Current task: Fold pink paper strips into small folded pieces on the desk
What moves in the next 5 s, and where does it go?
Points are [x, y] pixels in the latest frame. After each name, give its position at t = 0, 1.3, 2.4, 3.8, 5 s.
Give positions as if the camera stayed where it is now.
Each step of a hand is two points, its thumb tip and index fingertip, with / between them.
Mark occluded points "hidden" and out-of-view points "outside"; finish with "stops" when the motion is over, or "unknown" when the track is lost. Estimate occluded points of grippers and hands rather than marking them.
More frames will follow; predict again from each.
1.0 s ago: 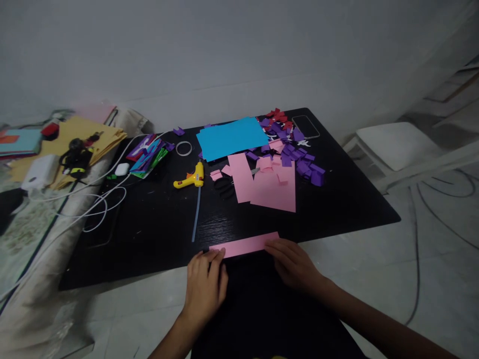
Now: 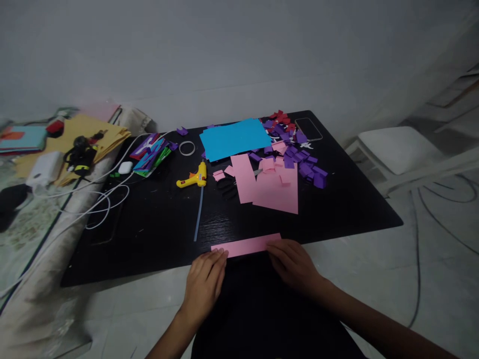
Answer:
long pink paper strip: [246, 246] [247, 264] [226, 200] [227, 203] [228, 207]
left hand: [220, 264]/[228, 253] [236, 226]/[243, 243] [238, 174]/[242, 188] [241, 182]/[242, 196] [242, 183]/[240, 194]
right hand: [275, 253]/[262, 247] [245, 230]/[247, 235] [236, 182]/[240, 178] [238, 184]/[242, 184] [240, 180]/[240, 182]

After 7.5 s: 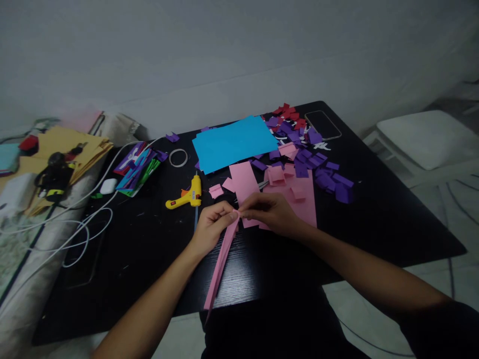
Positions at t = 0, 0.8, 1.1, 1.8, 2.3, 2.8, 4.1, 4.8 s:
long pink paper strip: [223, 254] [223, 255] [223, 256] [224, 256] [228, 255] [228, 249] [228, 236] [217, 194]
left hand: [239, 212]/[236, 221] [239, 211]/[236, 221] [240, 211]/[237, 221] [239, 210]/[235, 219] [241, 211]/[237, 222] [244, 209]/[240, 219] [247, 210]/[241, 220] [195, 182]/[196, 190]
right hand: [239, 216]/[239, 213] [239, 215]/[239, 211] [239, 216]/[239, 211] [240, 214]/[240, 211] [239, 214]/[244, 218] [243, 206]/[248, 209] [240, 204]/[248, 211] [248, 197]/[249, 194]

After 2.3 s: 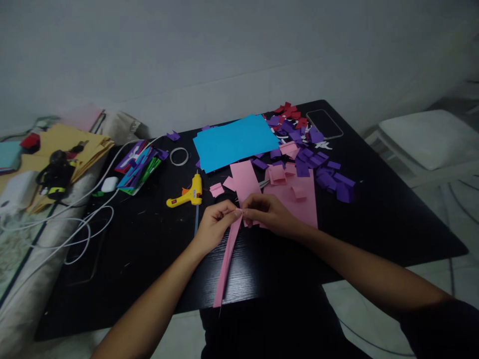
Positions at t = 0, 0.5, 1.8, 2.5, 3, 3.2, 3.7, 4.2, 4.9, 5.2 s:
long pink paper strip: [228, 253] [229, 248] [229, 235] [218, 193] [248, 223] [249, 224] [252, 240] [254, 242] [256, 249] [256, 249]
left hand: [242, 209]/[238, 221] [245, 208]/[241, 218] [248, 209]/[242, 218] [196, 181]/[196, 188] [233, 199]/[229, 207] [229, 197]/[226, 208] [233, 200]/[229, 212] [240, 207]/[232, 216] [240, 209]/[239, 216] [242, 211]/[238, 216]
right hand: [240, 213]/[244, 217] [244, 205]/[248, 208] [241, 202]/[248, 209] [249, 196]/[250, 192] [234, 213]/[233, 223] [234, 214]/[236, 225] [234, 223]/[236, 226] [236, 216]/[242, 217] [239, 207]/[241, 211] [240, 206]/[242, 211]

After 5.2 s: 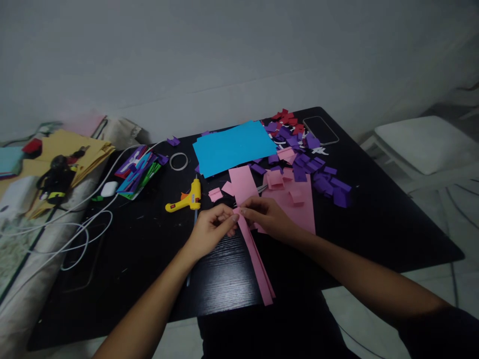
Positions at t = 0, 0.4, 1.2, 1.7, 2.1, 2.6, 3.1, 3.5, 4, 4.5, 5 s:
long pink paper strip: [254, 254] [256, 254] [263, 253] [263, 255] [262, 255] [265, 253] [266, 253] [266, 254] [266, 253] [262, 257] [259, 253]
left hand: [241, 216]/[236, 221] [242, 217]/[237, 222] [238, 219]/[240, 213] [237, 218]/[239, 213] [236, 218]/[239, 214] [236, 219]/[240, 215] [236, 218]/[239, 217] [235, 218]/[239, 216] [236, 218]/[239, 216] [234, 213]/[233, 220] [230, 213]/[228, 221]
right hand: [238, 211]/[240, 216] [238, 212]/[239, 216] [238, 215]/[241, 220] [238, 215]/[240, 220] [238, 216]/[239, 222] [238, 216]/[241, 221] [238, 216]/[241, 221] [237, 216]/[240, 221] [237, 216]/[240, 221] [235, 219]/[242, 224] [231, 229]/[237, 232]

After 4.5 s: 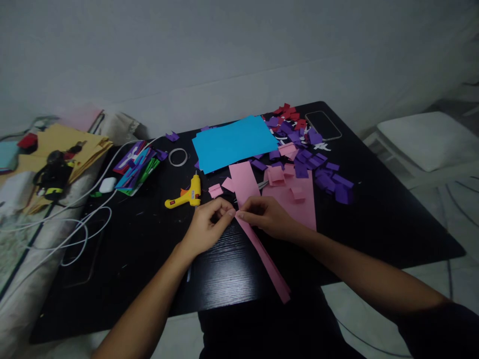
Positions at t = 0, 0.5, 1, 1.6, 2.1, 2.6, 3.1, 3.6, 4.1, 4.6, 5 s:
long pink paper strip: [263, 253] [259, 249] [244, 273] [252, 298] [251, 294] [254, 293] [254, 295] [255, 292] [257, 292] stops
left hand: [234, 210]/[233, 216] [230, 209]/[228, 217] [232, 268]/[233, 259] [225, 294]/[229, 296] [224, 294]/[230, 288] [241, 306]/[251, 301] [240, 306]/[250, 301] [244, 305]/[253, 297] stops
right hand: [236, 215]/[243, 220] [232, 225]/[237, 229] [245, 280]/[249, 280] [284, 300]/[264, 296] [279, 310]/[261, 303] [277, 307]/[265, 305] [273, 304]/[261, 302] [273, 302]/[259, 299] [283, 295]/[274, 296] [299, 292]/[292, 290] [298, 293]/[286, 290]

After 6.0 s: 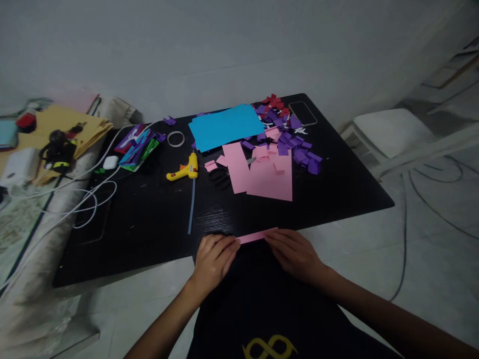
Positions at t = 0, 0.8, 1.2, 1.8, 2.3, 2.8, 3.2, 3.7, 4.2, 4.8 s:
long pink paper strip: [244, 238] [244, 238] [244, 239] [243, 239] [240, 240] [242, 239] [243, 239] [240, 239] [236, 241] [234, 243]
right hand: [273, 243]/[264, 238] [272, 238]/[260, 236] [276, 234]/[266, 233] [258, 244]/[251, 239] [254, 241]/[243, 235] [270, 237]/[259, 230] [286, 235]/[276, 226] [246, 246]/[238, 243] [242, 243]/[237, 244] [242, 243]/[236, 244]

